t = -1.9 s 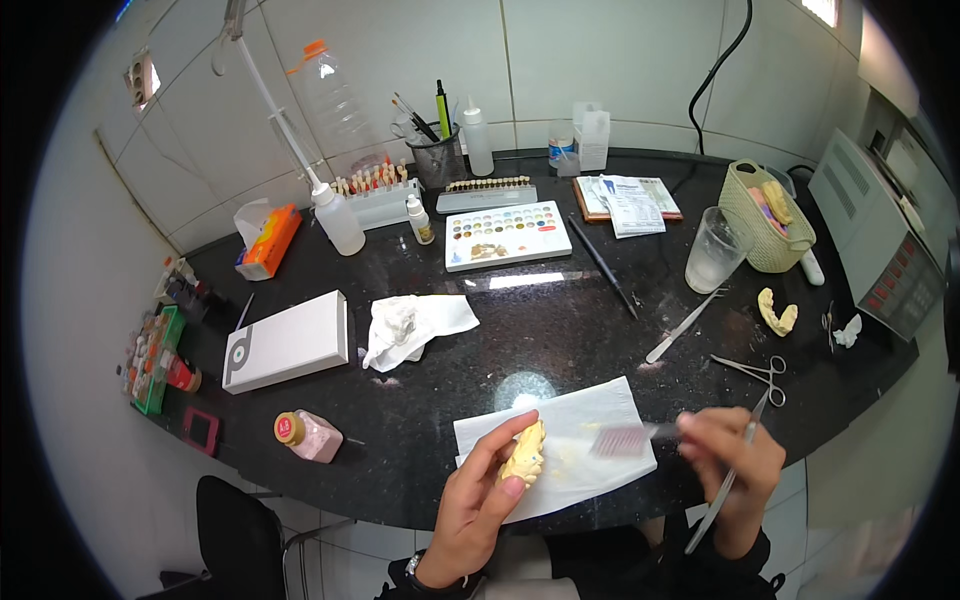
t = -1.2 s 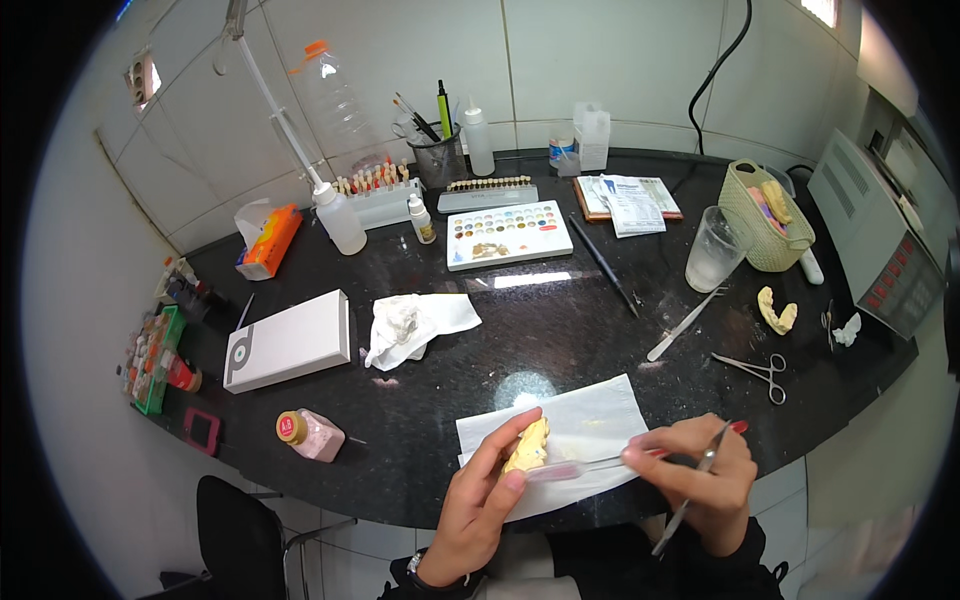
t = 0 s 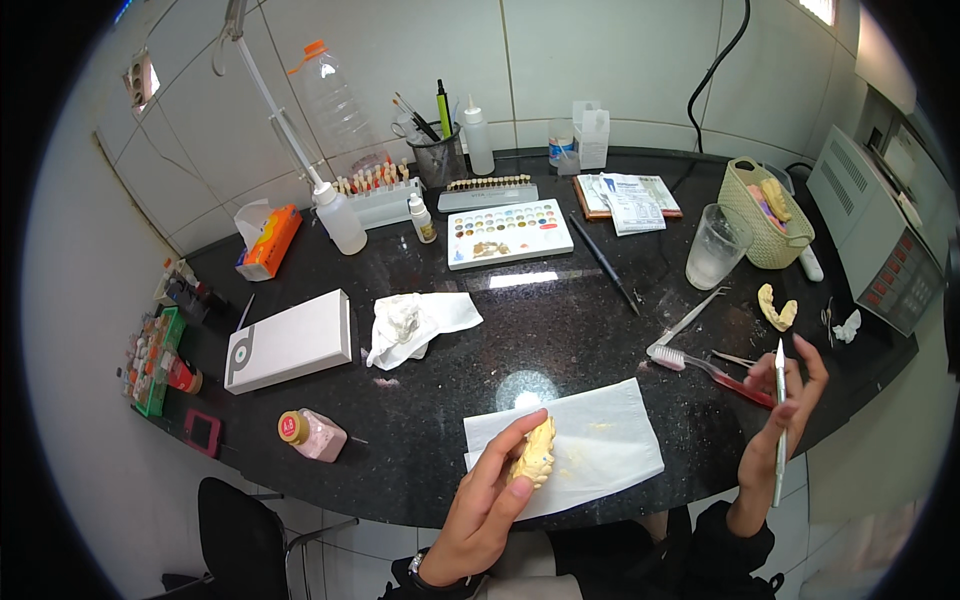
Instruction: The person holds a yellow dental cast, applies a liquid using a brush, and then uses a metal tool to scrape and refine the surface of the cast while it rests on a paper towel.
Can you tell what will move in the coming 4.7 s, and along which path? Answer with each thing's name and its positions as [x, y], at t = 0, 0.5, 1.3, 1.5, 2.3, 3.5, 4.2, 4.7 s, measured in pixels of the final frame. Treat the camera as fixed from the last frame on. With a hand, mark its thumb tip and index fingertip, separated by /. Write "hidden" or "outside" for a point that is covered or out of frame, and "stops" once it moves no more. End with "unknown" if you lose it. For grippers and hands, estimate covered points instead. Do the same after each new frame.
metal carving knife: [780, 423] [769, 426] [689, 502] [646, 514] [637, 506] [628, 510] [636, 508] [624, 522]
left hand: [527, 476]/[533, 416] [524, 474]/[522, 412] [545, 486]/[522, 410] [545, 494]/[528, 415] [542, 490]/[527, 413] [541, 488]/[529, 414] [547, 489]/[520, 411] [550, 488]/[511, 413]
right hand: [793, 391]/[792, 347] [746, 384]/[752, 376] [648, 492]/[662, 472] [593, 499]/[600, 493] [582, 493]/[586, 489] [579, 494]/[582, 491] [591, 491]/[592, 486] [581, 496]/[582, 493]

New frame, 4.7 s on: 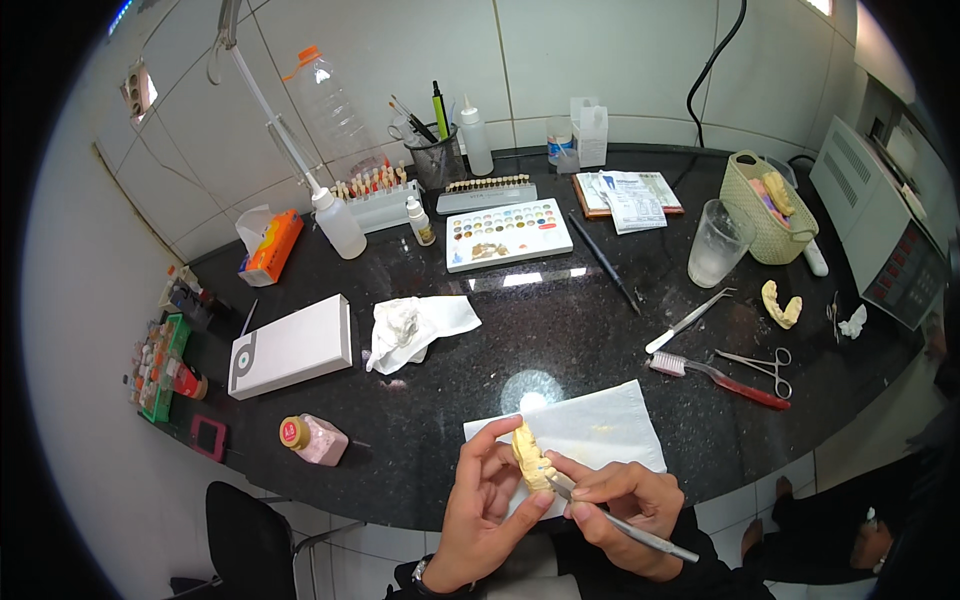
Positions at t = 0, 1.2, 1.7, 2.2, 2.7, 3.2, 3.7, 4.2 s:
yellow dental cast: [533, 457] [541, 458] [541, 455] [540, 455] [545, 470] stops
metal carving knife: [624, 526] [632, 517] [636, 511] [633, 517] stops
left hand: [551, 491]/[511, 416] [553, 493]/[523, 417] [550, 490]/[526, 412] [540, 486]/[527, 413] [532, 482]/[547, 424] [526, 477]/[555, 433] stops
right hand: [581, 500]/[582, 497] [591, 497]/[592, 494] [595, 488]/[604, 476] [584, 497]/[590, 493] [586, 504]/[592, 498] [578, 509]/[585, 502] stops

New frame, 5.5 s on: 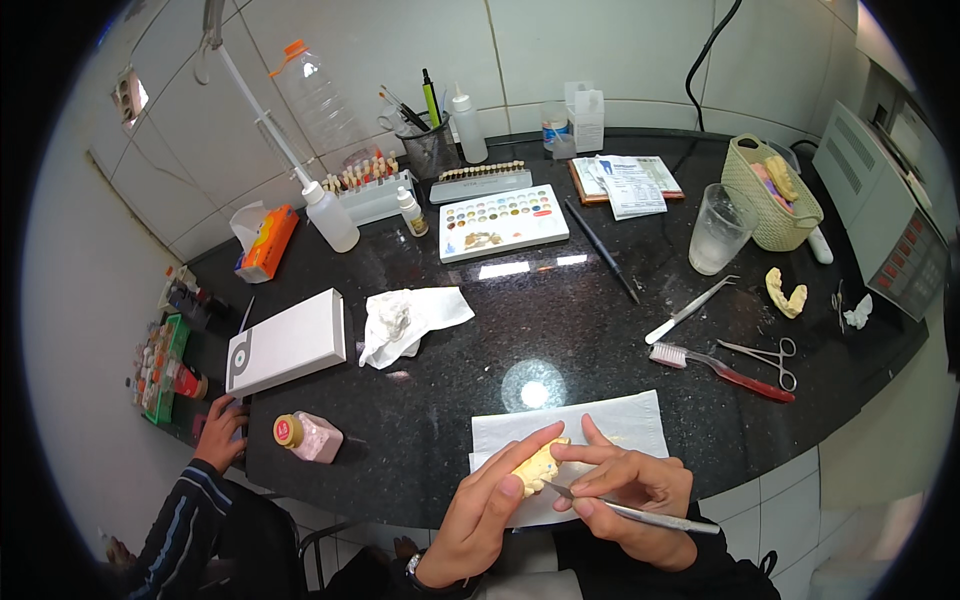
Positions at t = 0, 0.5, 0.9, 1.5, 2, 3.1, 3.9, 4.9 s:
yellow dental cast: [537, 468] [537, 466] [538, 466] [523, 455] [484, 448] [523, 459] [497, 467] [543, 480]
red-handled toothbrush: [722, 369] [722, 369] [722, 369] [722, 369] [721, 371] [669, 422] [696, 380] [720, 370]
metal carving knife: [631, 513] [629, 511] [630, 515] [731, 487] [759, 448] [730, 467] [743, 443] [788, 443]
left hand: [513, 473]/[548, 428] [513, 470]/[549, 426] [514, 472]/[547, 426] [539, 483]/[531, 419] [501, 468]/[492, 406] [498, 477]/[539, 419] [452, 464]/[530, 435] [532, 512]/[529, 428]
right hand: [575, 503]/[580, 495] [572, 502]/[577, 493] [575, 504]/[583, 493] [699, 463]/[713, 445] [732, 401]/[733, 379] [677, 449]/[671, 419] [707, 400]/[706, 375] [791, 399]/[783, 402]

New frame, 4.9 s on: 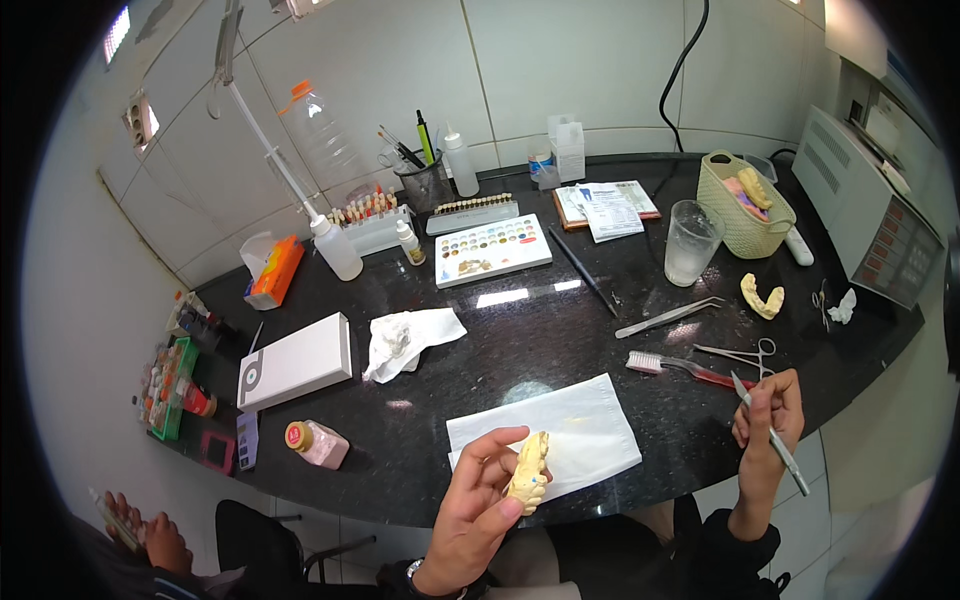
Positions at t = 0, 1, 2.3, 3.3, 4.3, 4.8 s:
yellow dental cast: [530, 471] [545, 480] [547, 469] [542, 464] [547, 458] [548, 458]
metal carving knife: [770, 433] [676, 492] [659, 486] [627, 500] stops
left hand: [519, 498]/[517, 427] [497, 458]/[568, 447] [538, 500]/[551, 442] [527, 491]/[543, 438] [527, 479]/[548, 434] [527, 480]/[549, 435]
right hand: [766, 390]/[762, 396] [628, 468]/[617, 449] [620, 490]/[624, 482] [572, 492]/[578, 485] stops

